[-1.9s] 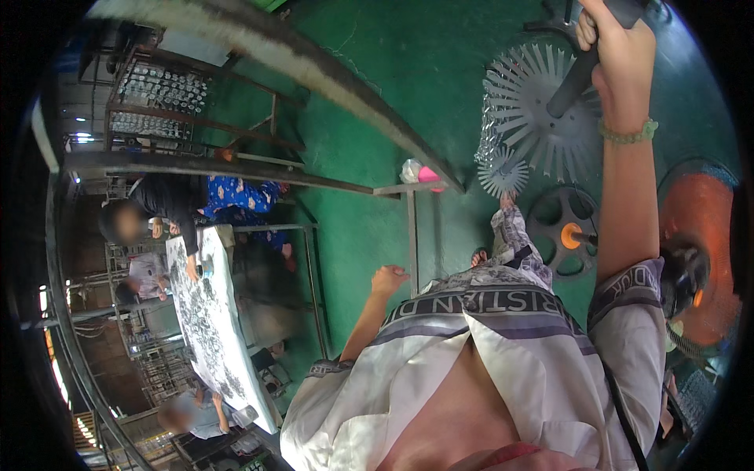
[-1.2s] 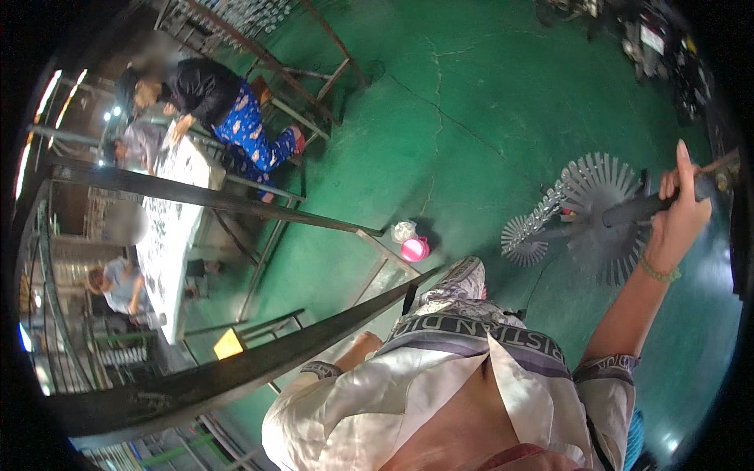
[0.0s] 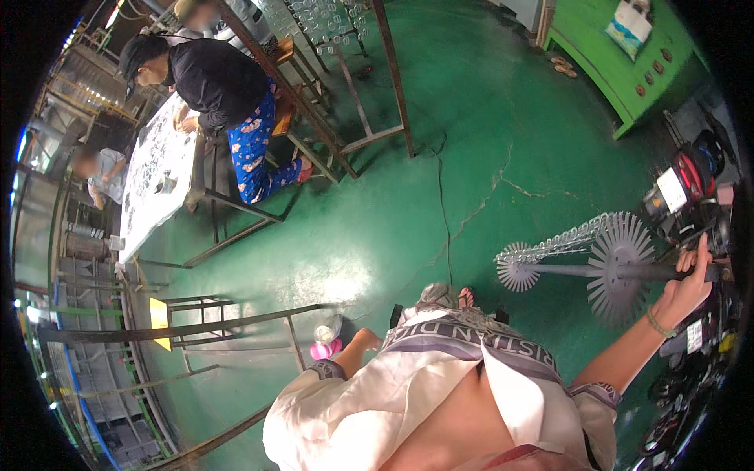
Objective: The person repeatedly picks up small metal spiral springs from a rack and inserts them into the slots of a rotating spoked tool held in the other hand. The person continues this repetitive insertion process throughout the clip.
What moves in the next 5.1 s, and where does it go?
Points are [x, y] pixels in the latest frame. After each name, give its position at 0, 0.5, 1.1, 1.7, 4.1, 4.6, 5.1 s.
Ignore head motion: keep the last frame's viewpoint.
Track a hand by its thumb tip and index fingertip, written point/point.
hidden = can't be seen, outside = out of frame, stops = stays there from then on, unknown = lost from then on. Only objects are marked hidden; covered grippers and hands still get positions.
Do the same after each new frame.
grey spoked rack with handle: [619, 270] [600, 107] [536, 9] outside outside stops
left hand: [381, 342]/[376, 346] [422, 231]/[416, 233] [439, 33]/[433, 32] outside unknown
right hand: [702, 239]/[695, 261] [642, 64]/[642, 74] outside outside outside stops

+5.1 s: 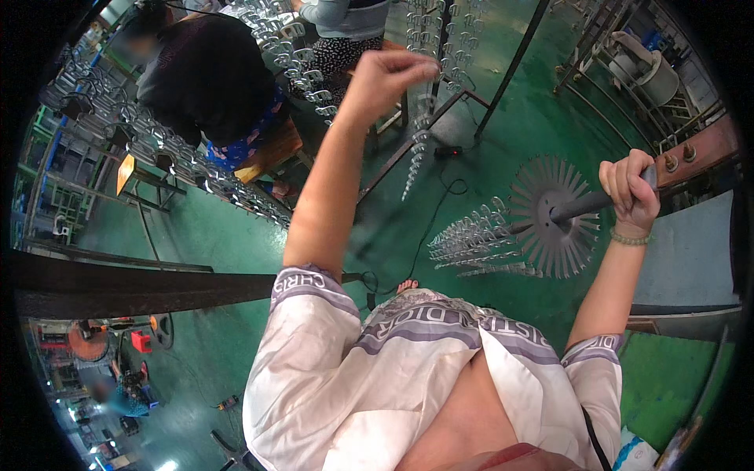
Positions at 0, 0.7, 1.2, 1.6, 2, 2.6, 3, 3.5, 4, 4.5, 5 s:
grey spoked rack with handle: [556, 215] [557, 216] [556, 220] [550, 226] [546, 227] [556, 221] [558, 218] [552, 220] [546, 215] stops
string of shiny metal loops: [419, 139] [443, 189] [439, 191] [455, 200] [459, 218] [451, 210] [424, 199] [418, 223] [455, 254] stops
left hand: [430, 69]/[432, 65] [462, 142]/[462, 138] [461, 159]/[462, 154] [474, 176]/[475, 169] [482, 202]/[486, 193] [459, 186]/[463, 177] [427, 180]/[430, 168] [424, 202]/[427, 191] [461, 247]/[466, 235] [483, 253]/[490, 242] [484, 248]/[488, 238]
right hand: [635, 177]/[638, 187] [636, 172]/[638, 184] [636, 189]/[636, 195] [632, 209]/[631, 208] [628, 217]/[626, 212] [631, 194]/[628, 198] [628, 165]/[627, 182] [615, 142]/[620, 173] [614, 130]/[619, 158] stops

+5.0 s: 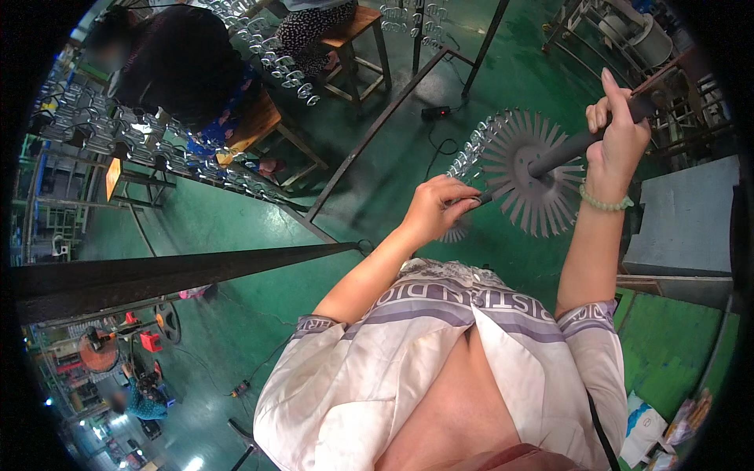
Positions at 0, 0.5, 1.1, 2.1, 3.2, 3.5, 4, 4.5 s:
left hand: [472, 205]/[476, 193] [463, 192]/[467, 182] [464, 182]/[465, 171] [475, 180]/[470, 171] [481, 199]/[484, 194] [481, 199]/[482, 190] [474, 189]/[471, 178] [479, 191]/[476, 180]
right hand: [605, 74]/[615, 97] [604, 67]/[616, 91] [613, 63]/[616, 94] [621, 76]/[620, 107] [623, 79]/[625, 111] [625, 81]/[626, 113] stops

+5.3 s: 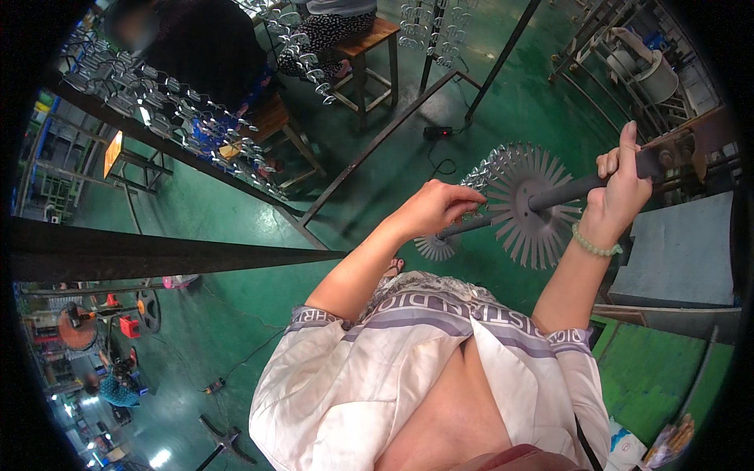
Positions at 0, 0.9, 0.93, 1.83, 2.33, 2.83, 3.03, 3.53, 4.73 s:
grey spoked rack with handle: [535, 204] [539, 203] [539, 201] [544, 199] [545, 203] [540, 208] [546, 210] [541, 235] [546, 232]
string of shiny metal loops: [462, 220] [466, 229] [466, 229] [476, 213] [483, 202] hidden hidden hidden hidden
left hand: [474, 210]/[481, 201] [479, 215]/[481, 209] [479, 216]/[481, 210] [491, 206]/[490, 202] [504, 176]/[503, 163] [561, 204]/[557, 185] [562, 209]/[558, 189] [560, 226]/[559, 207] unknown
right hand: [631, 123]/[625, 150] [635, 123]/[630, 152] [635, 124]/[631, 153] [637, 131]/[629, 159] [633, 133]/[626, 161] [618, 132]/[612, 156] [619, 137]/[614, 148] [646, 153]/[633, 149] [644, 164]/[638, 169]

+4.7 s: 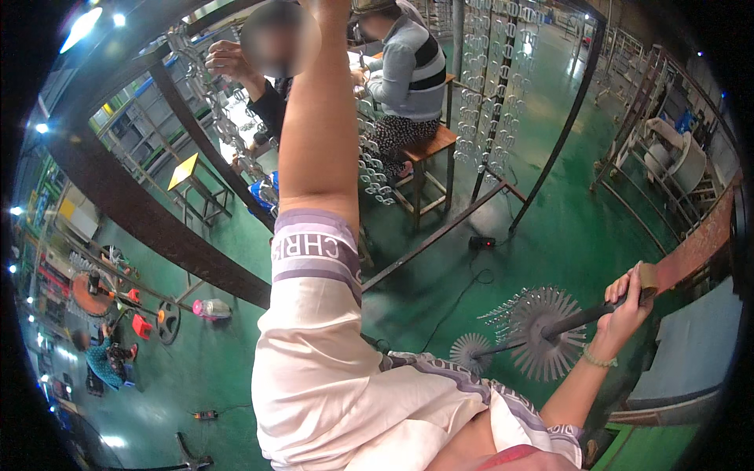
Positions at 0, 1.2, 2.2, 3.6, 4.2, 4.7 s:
string of shiny metal loops: [370, 171] [497, 304] [507, 312] hidden hidden hidden
string of shiny metal loops: hidden hidden hidden [359, 143] [376, 162] [402, 160]
left hand: outside [504, 294]/[508, 288] [512, 301]/[519, 294] outside outside [392, 7]/[393, 2]
right hand: [637, 268]/[632, 273] [652, 269]/[644, 276] [653, 271]/[647, 279] [655, 278]/[649, 284] stops

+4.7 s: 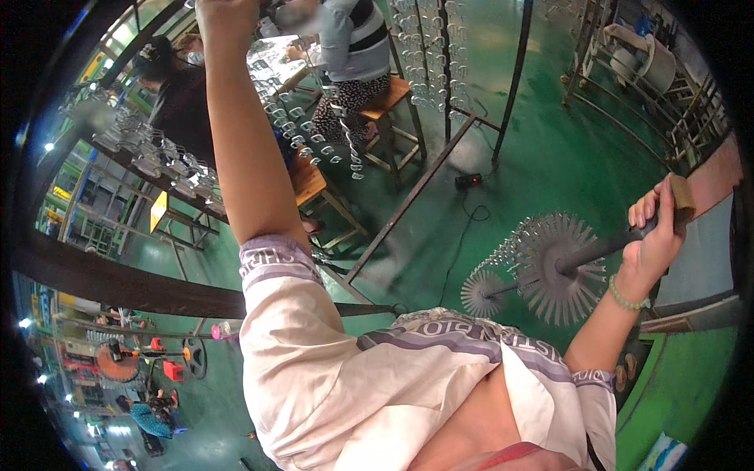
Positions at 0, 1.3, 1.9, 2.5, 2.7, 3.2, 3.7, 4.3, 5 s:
string of shiny metal loops: [342, 124] [497, 259] hidden hidden hidden hidden hidden hidden hidden
string of shiny metal loops: hidden hidden hidden [290, 115] [292, 119] [294, 120] [329, 110] [446, 187] [499, 260]
left hand: outside [513, 244]/[515, 235] [279, 13]/[274, 15] outside outside outside outside [440, 137]/[441, 131] [512, 247]/[514, 240]

